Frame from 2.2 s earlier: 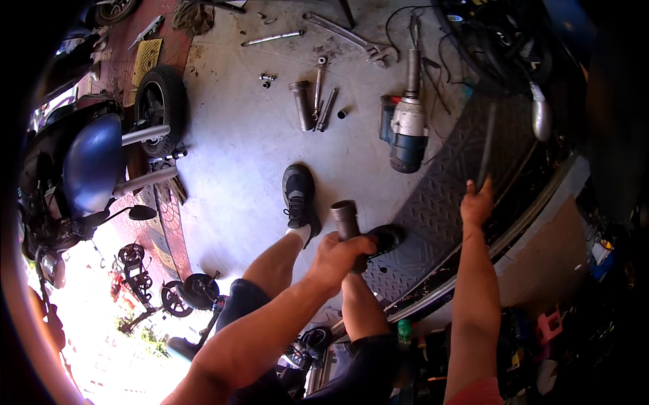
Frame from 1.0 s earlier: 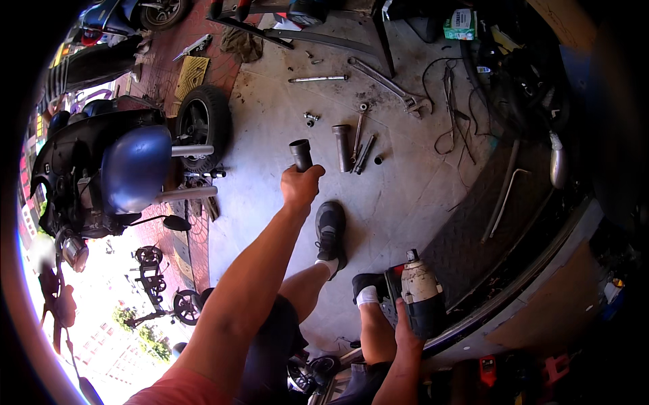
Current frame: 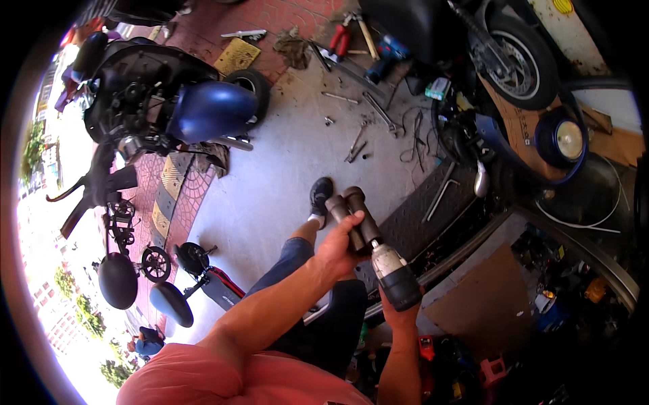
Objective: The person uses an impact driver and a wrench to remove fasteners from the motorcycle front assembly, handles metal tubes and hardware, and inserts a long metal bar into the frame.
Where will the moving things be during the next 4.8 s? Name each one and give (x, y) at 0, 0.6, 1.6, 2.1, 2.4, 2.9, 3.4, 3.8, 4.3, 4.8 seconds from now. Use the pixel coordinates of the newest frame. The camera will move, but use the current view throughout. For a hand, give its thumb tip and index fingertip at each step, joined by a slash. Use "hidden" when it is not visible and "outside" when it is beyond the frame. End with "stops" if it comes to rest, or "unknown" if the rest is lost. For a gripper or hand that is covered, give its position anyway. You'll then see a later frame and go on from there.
cordless impact driver: (394, 275) (395, 396) hidden (58, 91) (91, 73) (97, 71) (92, 85) (97, 81) stops
dark metal socket tube: (344, 221) (263, 299) (32, 219) (75, 108) (98, 94) (98, 98) (81, 158) (92, 177) (93, 170) (92, 134)
flanged metal socket tube: (362, 213) (314, 285) (30, 202) (79, 88) (85, 89) (94, 91) (103, 93) (108, 92) stops
left hand: (361, 213)/(366, 219) (266, 329)/(323, 309) unknown
right hand: (381, 284)/(391, 275) (352, 388)/(356, 385) unknown

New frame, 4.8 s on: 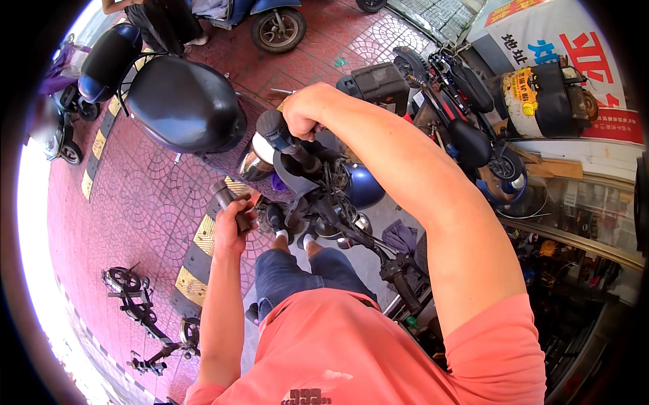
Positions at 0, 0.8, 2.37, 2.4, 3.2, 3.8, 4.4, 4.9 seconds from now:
cordless impact driver: (276, 130) (275, 128) (463, 308) (462, 306) (454, 316) (471, 271) (430, 186) (393, 174)
dark metal socket tube: (231, 207) (268, 155) (282, 129) (284, 127) (298, 178) (313, 313) (396, 258) (385, 211)
flanged metal socket tube: (305, 159) hidden (302, 159) (304, 157) (348, 168) (324, 304) (389, 247) (367, 201)
left hand: (241, 203)/(248, 196) (282, 156)/(296, 142) (280, 124)/(282, 125) (281, 126)/(283, 126) (292, 191)/(302, 161) (316, 305)/(311, 298) (398, 263)/(393, 256) (381, 215)/(380, 210)
right hand: (314, 137)/(310, 133) (315, 139)/(310, 131) (447, 311)/(449, 312) (445, 311)/(447, 312) (439, 312)/(440, 314) (454, 273)/(458, 268) (411, 187)/(412, 183) (381, 172)/(380, 165)

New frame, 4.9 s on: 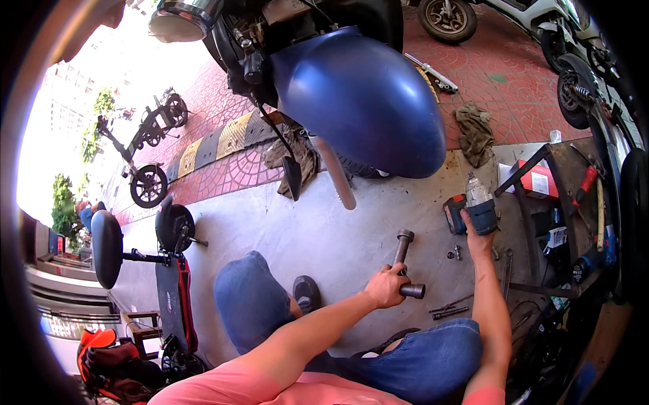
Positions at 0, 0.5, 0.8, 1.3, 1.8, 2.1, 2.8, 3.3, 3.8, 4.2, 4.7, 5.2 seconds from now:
dark metal socket tube: (410, 291) (418, 305) (397, 322) stops
flanged metal socket tube: (402, 250) (405, 266) (394, 266) stops
scooter handlebar with mirrors and gauge: (218, 20) (218, 20) (218, 20) (206, 20) (164, 2) (163, 42) outside outside outside outside outside outside
front fork with blue fender: (360, 103) (360, 103) (360, 103) (360, 103) (355, 99) (363, 99) (341, 122) (343, 123) (344, 121) (380, 108) (364, 119) (370, 115)
left hand: (399, 294)/(406, 286) (405, 307)/(407, 300) (391, 253)/(383, 247) (261, 106)/(268, 114) (220, 93)/(230, 107) (192, 89)/(206, 98) (197, 74)/(206, 77) (223, 67)/(226, 71) (219, 64)/(227, 69) (205, 68)/(214, 72) (212, 68)/(217, 74) (232, 75)/(236, 78)
right hand: (460, 215)/(467, 207) (498, 234)/(499, 228) (496, 167)/(487, 163) (379, 173)/(375, 171) (345, 174)/(349, 172) (367, 146)/(383, 126) (375, 146)/(389, 141) (372, 138)/(385, 135) (375, 152)/(387, 143) (360, 94)/(371, 92) (366, 122)/(376, 119) (372, 115)/(382, 115)

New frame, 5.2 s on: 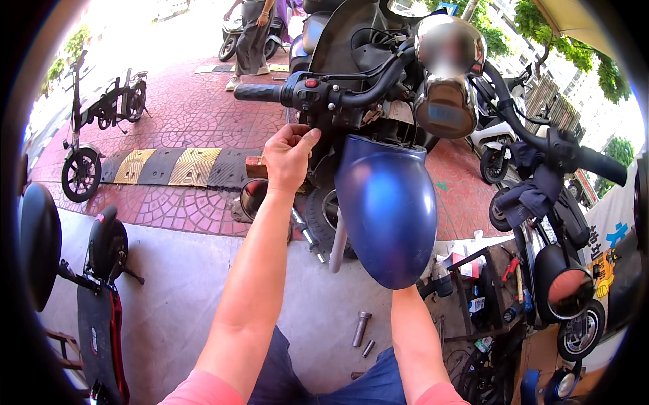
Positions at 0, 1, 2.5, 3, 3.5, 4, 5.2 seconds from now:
dark metal socket tube: (357, 376) (357, 376) (357, 376) (357, 376) (357, 376) hidden (311, 368)
flanged metal socket tube: (361, 329) (361, 329) (361, 329) (361, 329) (365, 327) (430, 340) hidden
scooter handlebar with mirrors and gauge: (446, 76) (368, 147) stops
front fork with blue fender: (386, 211) (383, 219) (386, 226) (394, 236) stops
left hand: (318, 131)/(312, 133) (309, 184)/(306, 180) (359, 224)/(353, 218) (329, 290)/(320, 291) (364, 327)/(355, 332) (416, 340)/(413, 351) (354, 385)/(338, 386)
right hand: (385, 211)/(385, 210) (382, 216)/(379, 215) (413, 235)/(402, 237) (451, 339)/(446, 338) (416, 385)/(415, 384) (426, 348)/(434, 339) (577, 156)/(565, 171)

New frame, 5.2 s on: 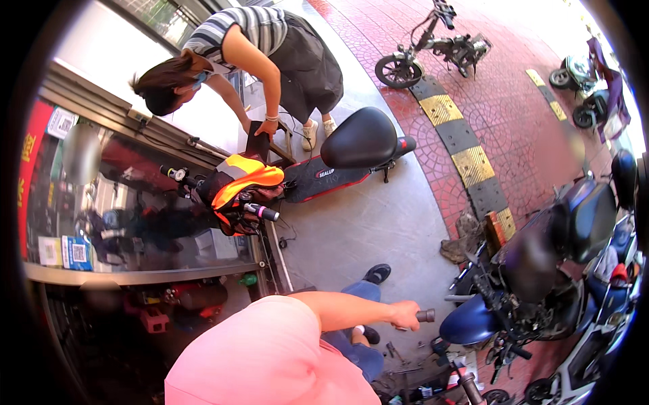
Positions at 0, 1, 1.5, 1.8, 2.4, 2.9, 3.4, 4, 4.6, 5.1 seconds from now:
dark metal socket tube: (418, 317) (299, 316) (301, 336) (342, 328) (535, 296) (538, 290) (594, 305) (576, 291) (579, 293) (579, 296)
flanged metal socket tube: hidden (592, 325) (576, 299) (566, 307) (529, 330) (532, 339) (465, 309) (403, 308) (462, 317) (446, 303)
left hand: (413, 327)/(410, 323) (307, 323)/(303, 323) (310, 341)/(306, 342) (351, 321)/(348, 326) (546, 304)/(542, 307) (544, 271)/(547, 290) (459, 280)/(456, 280) (391, 279)/(395, 278) (451, 298)/(444, 299) (436, 283)/(430, 285)
right hand: (484, 404)/(482, 402) (609, 314)/(604, 317) (590, 284)/(584, 290) (607, 288)/(602, 293) (559, 292)/(548, 285) (541, 309)/(558, 294) (614, 292)/(609, 295) (587, 285)/(583, 289) (589, 288)/(584, 291) (586, 291)/(583, 292)

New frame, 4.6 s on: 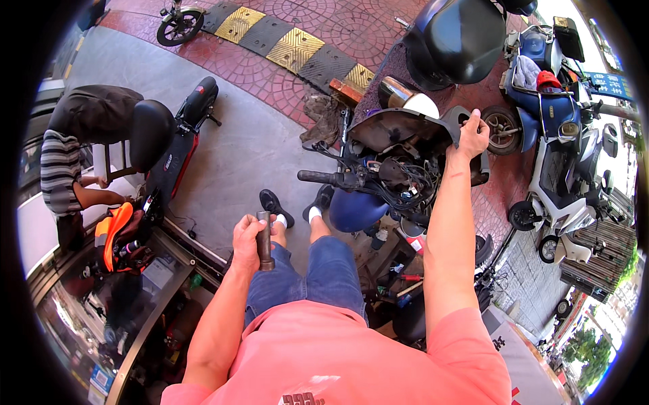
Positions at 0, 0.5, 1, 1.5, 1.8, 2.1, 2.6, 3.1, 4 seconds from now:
dark metal socket tube: (465, 122) (466, 125) (471, 131) (472, 134) (473, 132) (471, 133) (471, 132) hidden hidden
flanged metal socket tube: (265, 241) (244, 236) (244, 242) (235, 244) (235, 247) stops
left hand: (261, 221)/(256, 225) (240, 216)/(237, 221) (240, 223)/(237, 228) (230, 226)/(228, 230) (230, 228)/(228, 233) (232, 227)/(230, 232) (235, 229)/(234, 234) (233, 229)/(233, 234) (230, 232)/(231, 236)
right hand: (477, 111)/(472, 116) (474, 115)/(471, 118) (465, 127)/(477, 124) (463, 125)/(475, 130) (464, 122)/(473, 130) (462, 120)/(477, 134) (463, 130)/(480, 134) (458, 131)/(471, 138) (451, 130)/(467, 138)

